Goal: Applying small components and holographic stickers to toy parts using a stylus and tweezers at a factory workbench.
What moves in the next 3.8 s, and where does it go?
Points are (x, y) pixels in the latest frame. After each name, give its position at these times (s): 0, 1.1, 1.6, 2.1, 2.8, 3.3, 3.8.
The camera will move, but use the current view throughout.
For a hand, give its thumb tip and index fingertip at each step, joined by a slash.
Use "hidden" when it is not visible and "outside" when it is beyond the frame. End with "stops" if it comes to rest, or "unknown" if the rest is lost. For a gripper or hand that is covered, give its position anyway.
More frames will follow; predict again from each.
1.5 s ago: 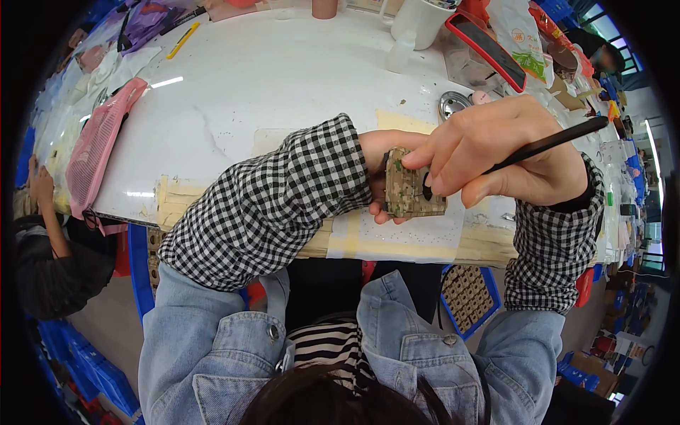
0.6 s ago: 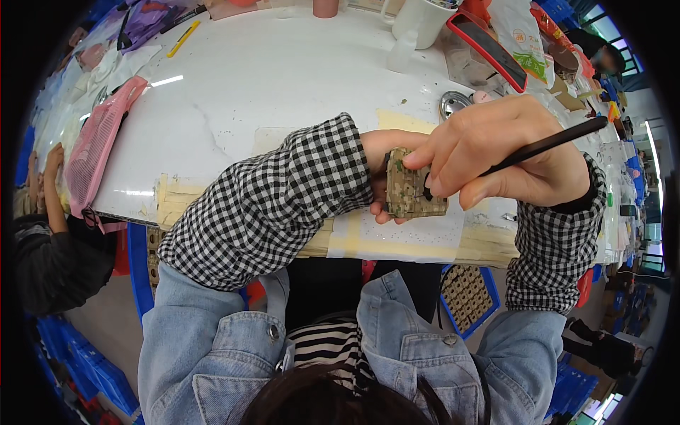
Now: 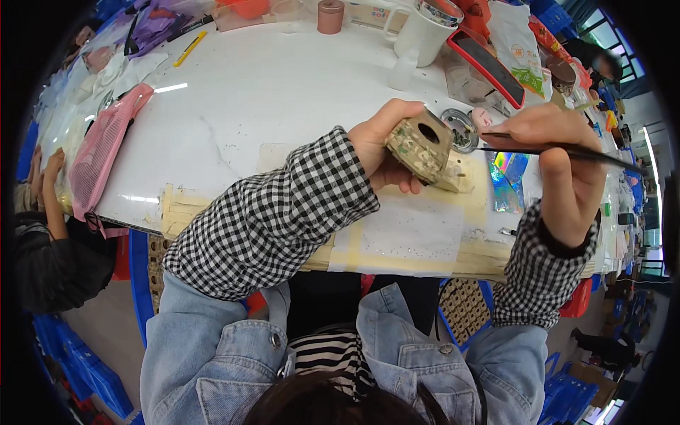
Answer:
black tweezers: (558, 152) hidden (504, 189) stops
left hand: (420, 103)/(445, 143) (399, 87)/(425, 116) (401, 86)/(429, 117) stops

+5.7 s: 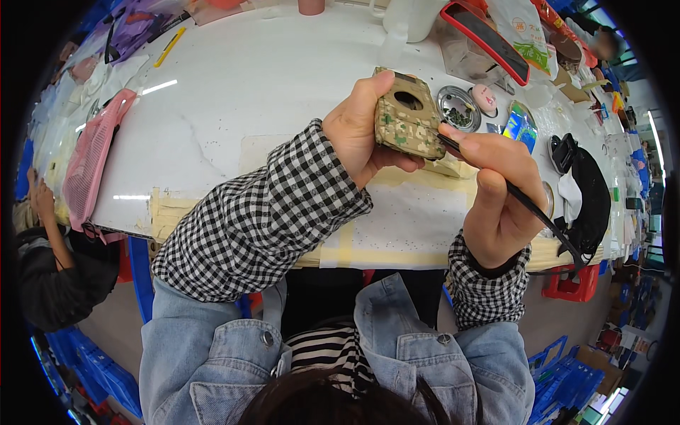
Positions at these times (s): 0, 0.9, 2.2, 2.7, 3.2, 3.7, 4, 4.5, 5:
camouflage toy tank hull: (408, 115) (406, 115) (381, 106) (382, 106) (385, 105) (391, 114) (388, 117) (386, 121) (398, 137)
black tweezers: (507, 185) (511, 185) (471, 390) (455, 394) (498, 371) (544, 216) (500, 189) (514, 186) (508, 177)
small thin applicator stick: hidden hidden hidden hidden hidden hidden hidden (484, 150) (466, 145)
left hand: (386, 62)/(424, 100) (384, 62)/(425, 97) (358, 61)/(404, 85) (360, 59)/(406, 81) (364, 62)/(408, 84) (377, 72)/(411, 95) (376, 80)/(408, 99) (375, 81)/(407, 103) (390, 89)/(431, 125)
right hand: (465, 166)/(469, 144) (472, 167)/(473, 146) outside outside (484, 423)/outside (515, 201)/(524, 199) (474, 160)/(485, 145) (490, 154)/(501, 145) (477, 141)/(475, 136)

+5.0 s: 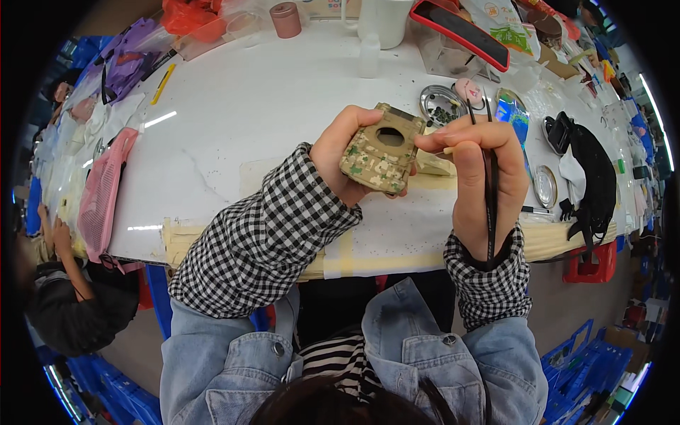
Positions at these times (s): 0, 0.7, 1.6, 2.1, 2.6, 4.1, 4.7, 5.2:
camouflage toy tank hull: (384, 149) (384, 149) (362, 118) (372, 108) (377, 107) (377, 108) (376, 140) (379, 146)
black tweezers: (490, 175) hidden (477, 178) (427, 239) (428, 210) (443, 201) (489, 149) (484, 160)
left hand: (369, 104)/(414, 133) (370, 103)/(414, 135) (342, 88)/(381, 101) (341, 84)/(381, 93) (340, 81)/(382, 88) (340, 83)/(380, 90) (359, 99)/(402, 119) (368, 108)/(407, 133)

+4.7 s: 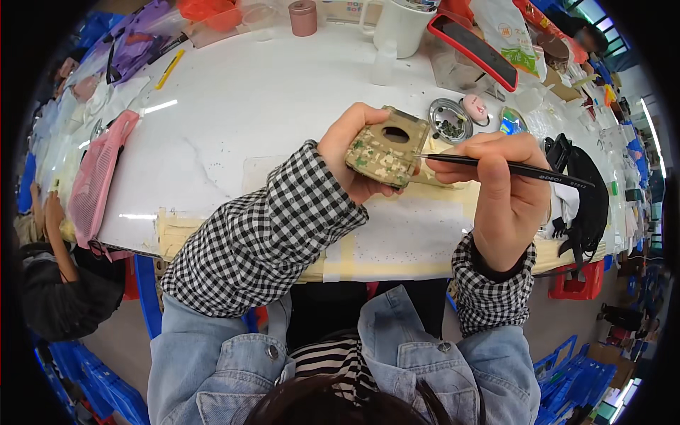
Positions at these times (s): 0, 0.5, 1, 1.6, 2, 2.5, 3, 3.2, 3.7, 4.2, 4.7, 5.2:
black tweezers: (504, 167) (498, 177) (496, 180) (494, 182) (493, 182) (492, 183) (491, 190) (491, 187) (488, 194) stops
left hand: (377, 105)/(416, 129) (385, 115)/(419, 143) stops
right hand: (496, 153)/(474, 150) (467, 173)/(461, 162) (463, 174)/(457, 167) (461, 173)/(457, 168) unknown

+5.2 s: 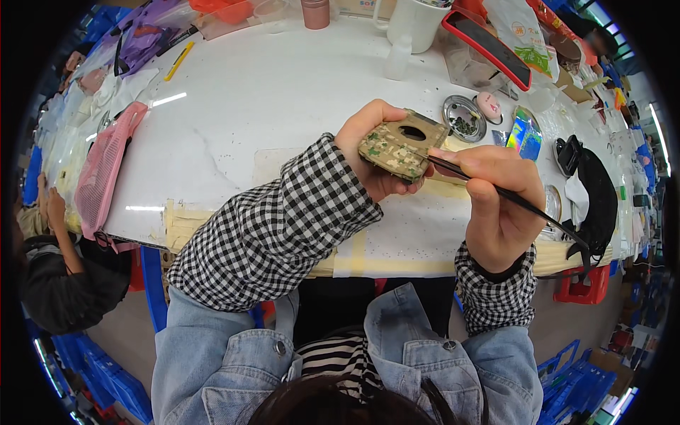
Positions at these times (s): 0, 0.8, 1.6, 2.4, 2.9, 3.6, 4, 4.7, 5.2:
camouflage toy tank hull: (404, 145) (403, 145) (351, 52) (220, 225) hidden hidden hidden hidden hidden
black tweezers: (504, 192) (502, 191) (575, 159) (638, 282) (615, 337) (593, 290) (537, 227) (520, 206) (516, 209)
left hand: (397, 109)/(433, 141) (397, 109)/(432, 140) (320, 34)/(326, 32) (228, 219)/(215, 220) (245, 173)/(227, 176) (262, 269)/(245, 264) (263, 248)/(244, 242) (215, 225)/(206, 219) (443, 315)/(466, 305)
right hand: (457, 184)/(464, 165) (456, 183)/(466, 166) (585, 149)/(566, 127) (645, 291)/(642, 257) (621, 340)/(621, 320) (588, 284)/(581, 279) (538, 239)/(538, 227) (524, 220)/(525, 202) (592, 305)/(594, 299)

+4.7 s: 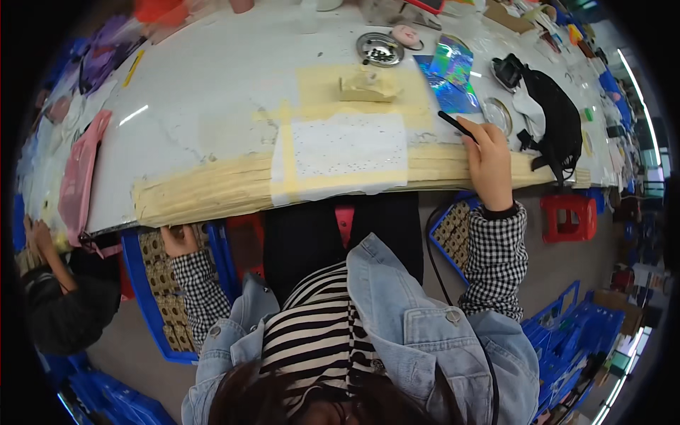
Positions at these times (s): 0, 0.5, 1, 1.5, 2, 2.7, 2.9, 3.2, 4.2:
blue tray of toy tank hulls: (457, 236) (457, 236) (457, 236) (457, 236) (457, 236) (457, 236) (457, 236) (462, 245) (504, 218)
left hand: (180, 218)/(172, 216) (403, 254)/(421, 237) (498, 187)/(520, 179) (499, 180)/(521, 171) (489, 179)/(512, 164) (500, 192)/(528, 177) (487, 185)/(514, 168) (460, 146)/(481, 135) (466, 154)/(452, 139)
right hand: (470, 140)/(464, 121) (581, 228)/(581, 222) (457, 266)/(452, 264) (431, 247)/(425, 246) (427, 247)/(419, 248) (426, 246)/(419, 246) (429, 243)/(423, 244) (431, 249)/(426, 250) (476, 262)/(476, 265)

